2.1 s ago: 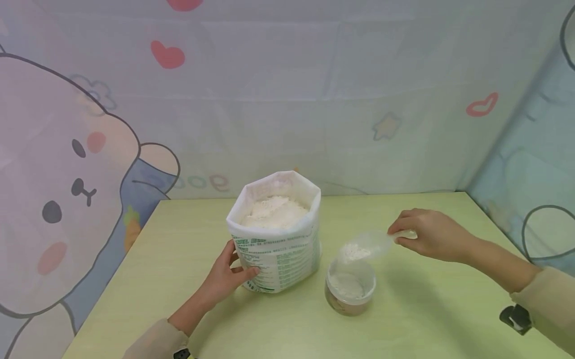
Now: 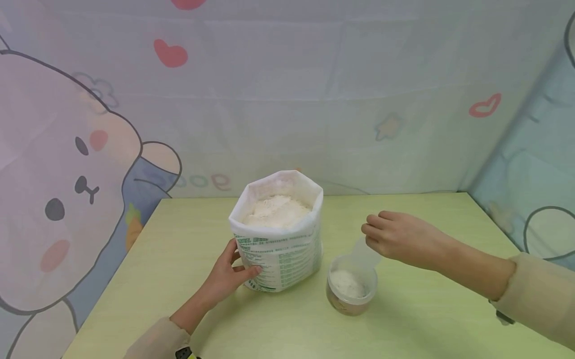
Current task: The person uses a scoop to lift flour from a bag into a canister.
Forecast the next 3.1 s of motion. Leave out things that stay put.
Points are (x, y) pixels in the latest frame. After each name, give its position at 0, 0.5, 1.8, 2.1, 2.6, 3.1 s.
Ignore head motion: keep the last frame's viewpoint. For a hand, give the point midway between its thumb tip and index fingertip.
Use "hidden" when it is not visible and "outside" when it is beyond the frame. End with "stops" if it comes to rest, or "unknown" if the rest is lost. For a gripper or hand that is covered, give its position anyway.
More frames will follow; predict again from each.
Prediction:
translucent plastic scoop: (365, 254) (366, 254) (362, 231) (356, 212) (346, 182) (323, 175)
right hand: (374, 230) (378, 229) (381, 219) (377, 204) (367, 177) (343, 165)

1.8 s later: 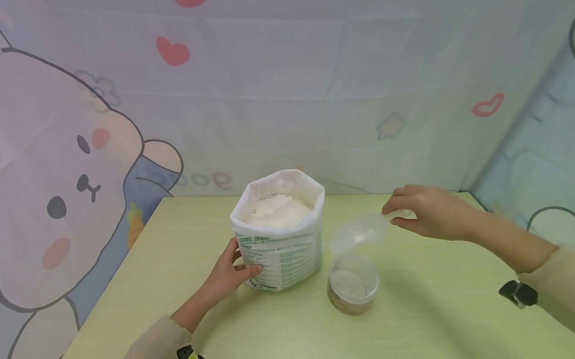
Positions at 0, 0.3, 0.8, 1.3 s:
translucent plastic scoop: (364, 230) (357, 212) (348, 181) (325, 174)
right hand: (382, 218) (379, 204) (369, 177) (345, 165)

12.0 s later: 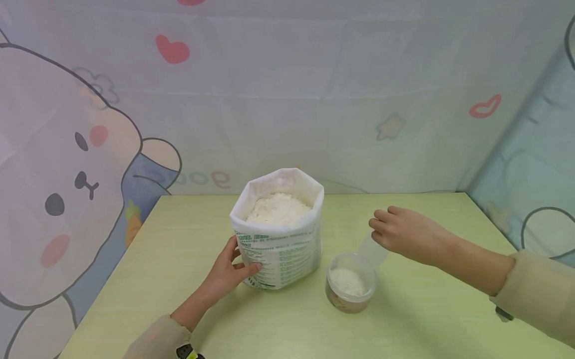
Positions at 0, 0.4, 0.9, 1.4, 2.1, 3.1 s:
translucent plastic scoop: (371, 252) (372, 250) (372, 250) (368, 250) (366, 218) (324, 175)
right hand: (384, 229) (386, 229) (383, 231) (382, 227) (384, 203) (345, 163)

